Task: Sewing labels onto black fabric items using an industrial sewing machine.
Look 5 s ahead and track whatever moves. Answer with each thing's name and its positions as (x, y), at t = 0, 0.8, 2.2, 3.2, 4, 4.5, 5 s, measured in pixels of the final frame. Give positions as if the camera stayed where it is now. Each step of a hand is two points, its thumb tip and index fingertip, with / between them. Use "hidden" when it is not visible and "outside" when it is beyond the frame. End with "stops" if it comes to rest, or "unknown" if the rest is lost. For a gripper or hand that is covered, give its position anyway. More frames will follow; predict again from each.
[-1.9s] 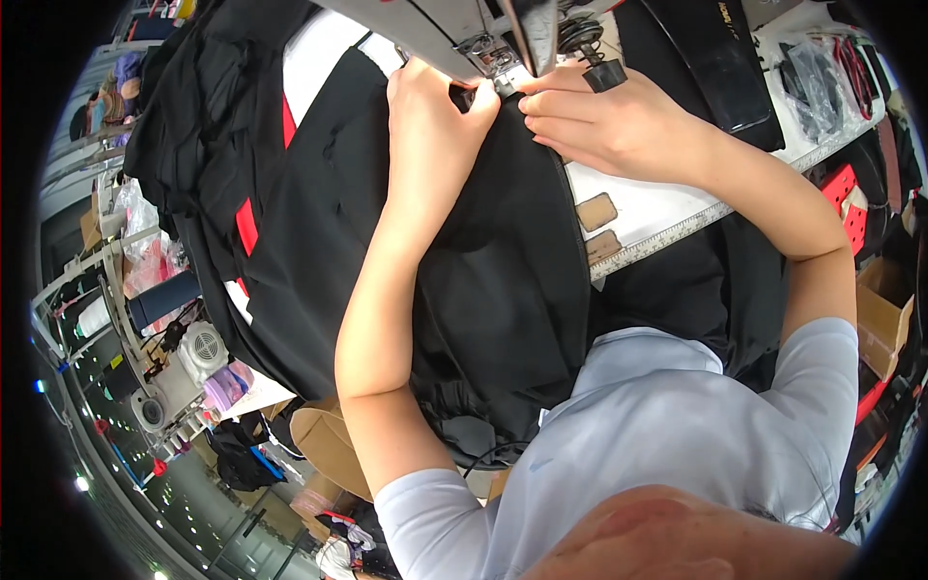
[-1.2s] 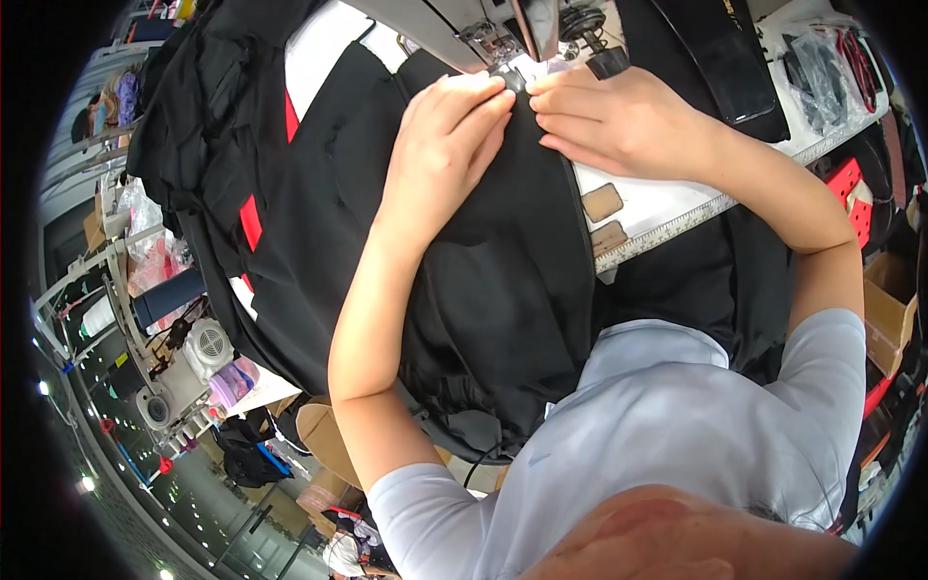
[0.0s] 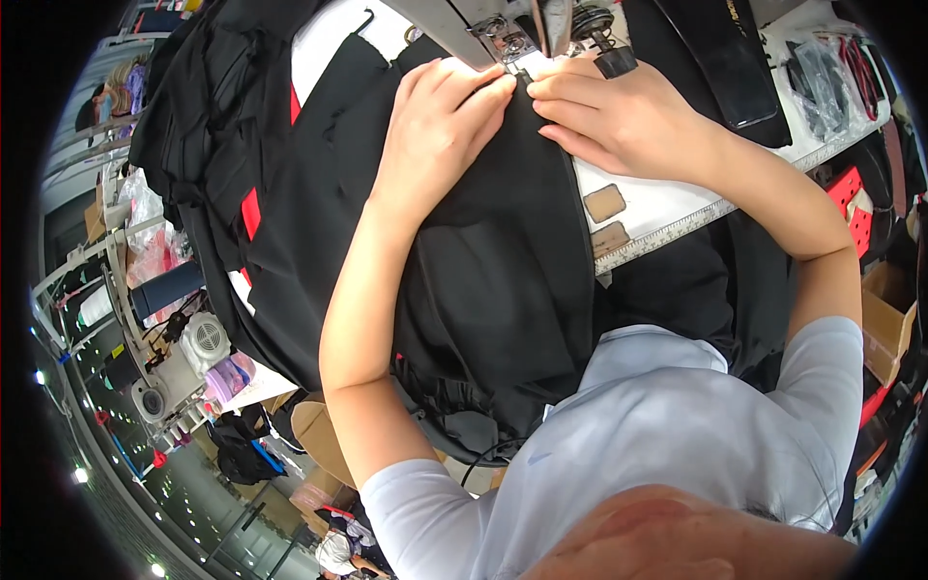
black fabric garment panel: (442, 246) (447, 261) (440, 258) (441, 284) (387, 339) (374, 317) (380, 309)
left hand: (496, 108)/(507, 84) (509, 123)/(496, 84) (495, 116)/(516, 90) (543, 182)/(520, 133) (215, 414)/(205, 408) (484, 305)/(464, 287) (453, 333)/(444, 331)
right hand: (556, 127)/(540, 102) (563, 114)/(549, 99) (594, 89)/(539, 73) (581, 79)/(542, 63) (371, 237)/(325, 250) (516, 214)/(479, 195) (490, 223)/(451, 220)

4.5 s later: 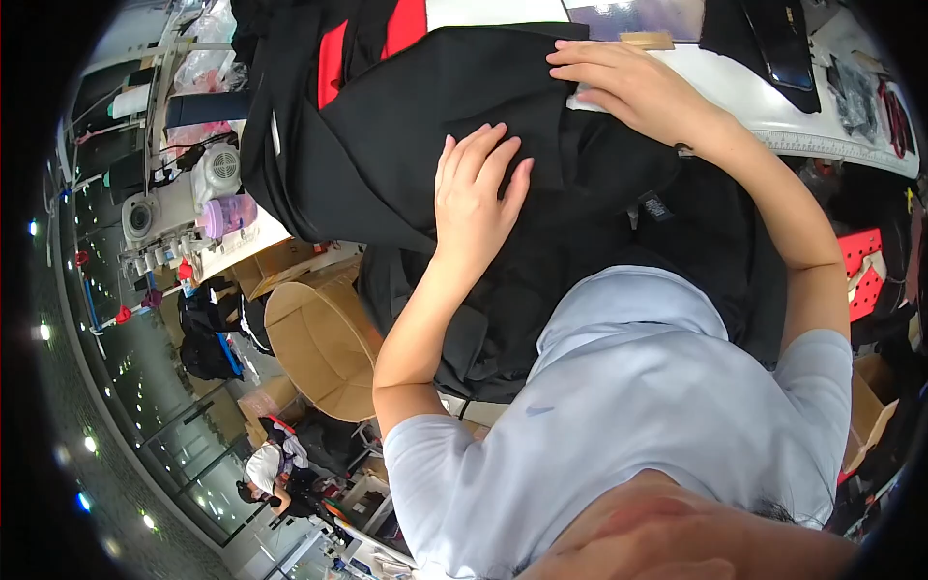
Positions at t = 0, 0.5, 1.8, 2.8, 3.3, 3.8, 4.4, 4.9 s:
black fabric garment panel: (420, 145) (434, 136) (519, 101) (477, 43) (465, 32) (451, 63) (468, 98) (463, 59)
left hand: (529, 169)/(518, 141) (490, 186)/(486, 174) (578, 12)/outside outside (143, 14)/(149, 17) (91, 458)/(94, 464) outside outside
right hand: (583, 98)/(557, 70) (559, 95)/(530, 74) (629, 183)/(649, 203) (648, 36)/(643, 21) (649, 33)/(647, 22) (636, 24)/(631, 8) (624, 57)/(623, 39) (623, 54)/(621, 32)

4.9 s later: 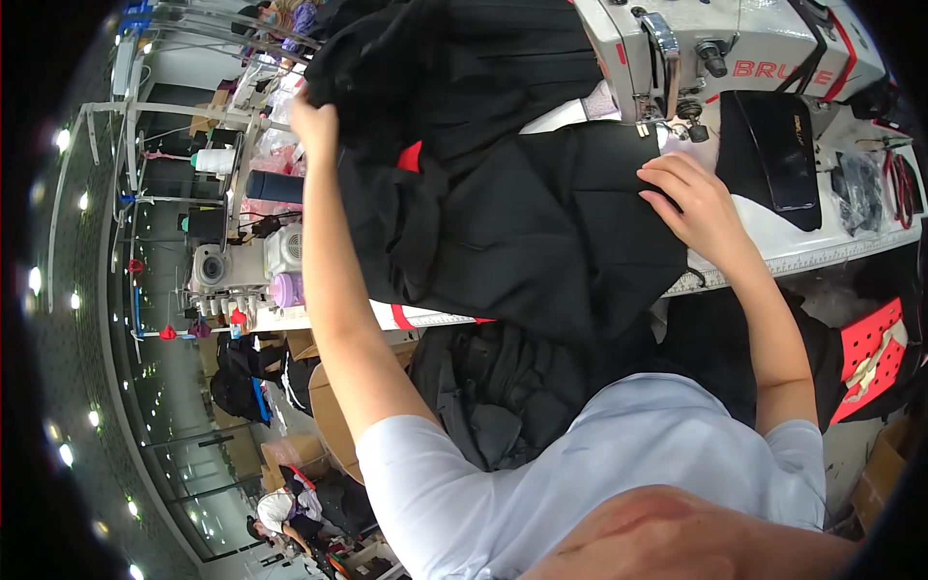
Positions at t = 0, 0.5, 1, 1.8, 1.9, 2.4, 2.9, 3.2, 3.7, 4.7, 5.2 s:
black fabric garment panel: (522, 232) (521, 236) (387, 220) stops
black pleated garment with strap: (420, 80) (446, 87) (436, 89) (486, 400) (505, 408) (586, 407) (516, 307) (549, 263) (587, 260) (588, 224) (595, 224)
left hand: (344, 81)/(329, 69) (464, 145)/(454, 125) (456, 117)/(457, 110) (373, 403)/(390, 389) (421, 344)/(436, 340) (512, 390)/(487, 367) (350, 149)/(365, 95) (517, 151)/(535, 131) (620, 158)/(607, 149) (638, 144)/(623, 136) (631, 142)/(617, 138)
right hand: (654, 199)/(653, 178) (653, 204)/(652, 185) (531, 217)/(525, 199) (527, 457)/(515, 387) (543, 460)/(524, 365) (704, 281)/(694, 245) (602, 396)/(601, 367) (642, 379)/(640, 354) (599, 398)/(629, 380) (682, 189)/(663, 169) (677, 186)/(669, 171)

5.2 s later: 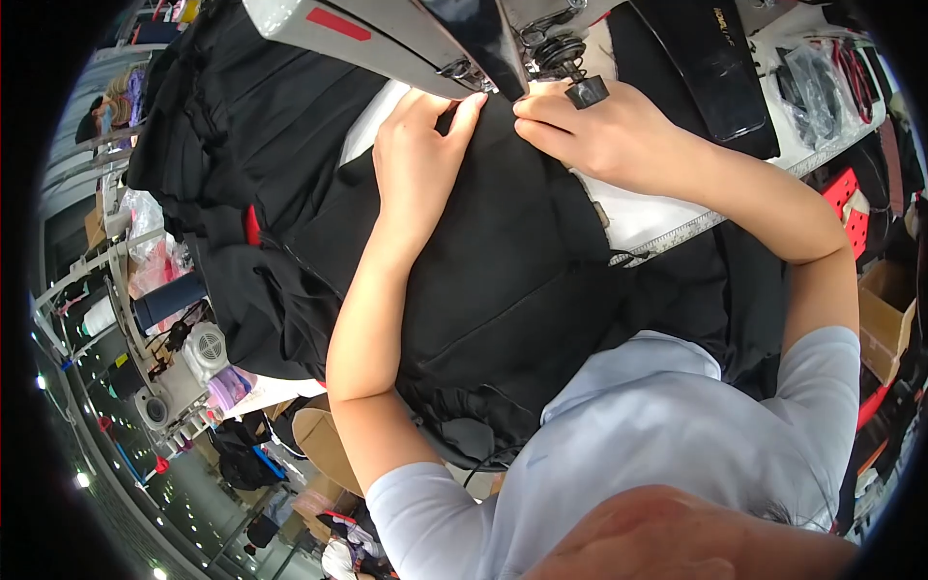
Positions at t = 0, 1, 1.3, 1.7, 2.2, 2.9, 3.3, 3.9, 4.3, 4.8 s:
black pleated garment with strap: (464, 254) (460, 253) (463, 259) (408, 227) (399, 205) (380, 224) (374, 210) (373, 193) (360, 193) (376, 194)
left hand: (481, 103)/(460, 104) (483, 93)/(450, 111) (474, 108)/(454, 106) (507, 248)/(512, 237) (541, 228)/(515, 207) (490, 220)/(494, 217) (483, 235)/(489, 231) (498, 178)/(512, 168) (487, 171)/(499, 152) (524, 174)/(521, 162)
right hand: (561, 140)/(543, 127) (561, 130)/(536, 117) (556, 151)/(534, 122) (586, 173)/(547, 160) (571, 199)/(546, 177) (581, 229)/(564, 212) (602, 223)/(593, 209) (588, 217)/(583, 200) (575, 204)/(563, 184) (577, 229)/(568, 209)

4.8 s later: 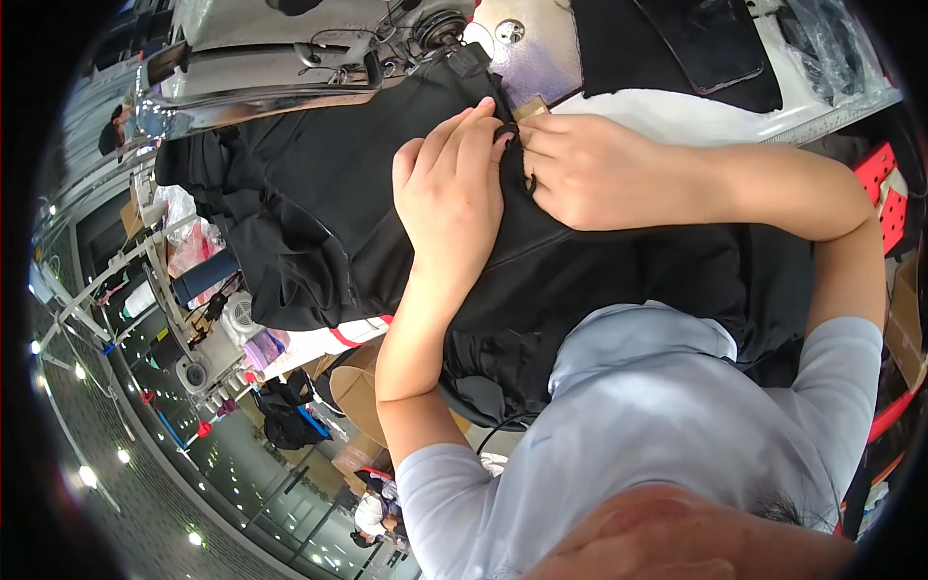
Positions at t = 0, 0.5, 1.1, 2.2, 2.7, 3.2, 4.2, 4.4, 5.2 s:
black fabric garment panel: (287, 275) (287, 275) (287, 275) (287, 275) (287, 275) (333, 244) (455, 177) (466, 234) (447, 260)
black pleated garment with strap: (355, 174) (355, 185) (371, 183) (365, 176) (380, 219) (351, 249) (302, 131) (268, 185) (275, 165)
left hand: (497, 139)/(490, 128) (513, 140)/(507, 115) (509, 128)/(492, 93) (479, 85)/(467, 74) (486, 91)/(454, 86) (266, 346)/(256, 324) (368, 172)/(358, 153) (405, 137)/(393, 89) (378, 190)/(396, 152)
right hand: (561, 190)/(551, 170) (604, 180)/(582, 169) (554, 122)/(523, 103) (528, 92)/(496, 77) (640, 255)/(634, 192) (400, 418)/(387, 383) (539, 297)/(510, 282) (554, 248)/(495, 237) (526, 217)/(475, 192)

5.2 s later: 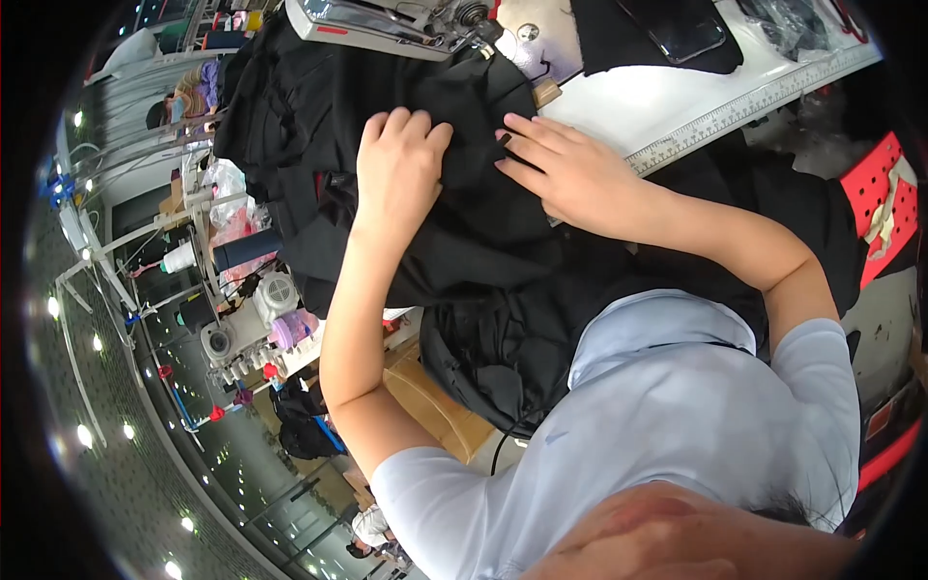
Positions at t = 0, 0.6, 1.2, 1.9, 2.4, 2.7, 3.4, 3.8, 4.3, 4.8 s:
black fabric garment panel: (478, 246) (497, 257) (495, 258) (503, 268) (505, 273) (506, 272) (521, 273) (507, 255) (520, 266) (518, 265)
black pleated garment with strap: (341, 123) (351, 132) (356, 135) (365, 134) (357, 130) (361, 133) (366, 128) (353, 123) (358, 128) (358, 133)
left hand: (423, 159)/(441, 125) (480, 134)/(483, 103) (497, 131)/(510, 108) (513, 130)/(519, 103) (485, 131)/(510, 99) (513, 129)/(520, 104) (520, 124)/(525, 100) (506, 94)/(511, 76) (492, 110)/(499, 77) (511, 101)/(512, 77)
right hand: (549, 190)/(505, 163) (538, 205)/(507, 182) (545, 217)/(512, 193) (545, 220)/(516, 200) (539, 203)/(513, 185) (544, 204)/(515, 186) (552, 212)/(525, 191) (542, 182)/(520, 162) (544, 188)/(516, 164) (546, 193)/(518, 169)

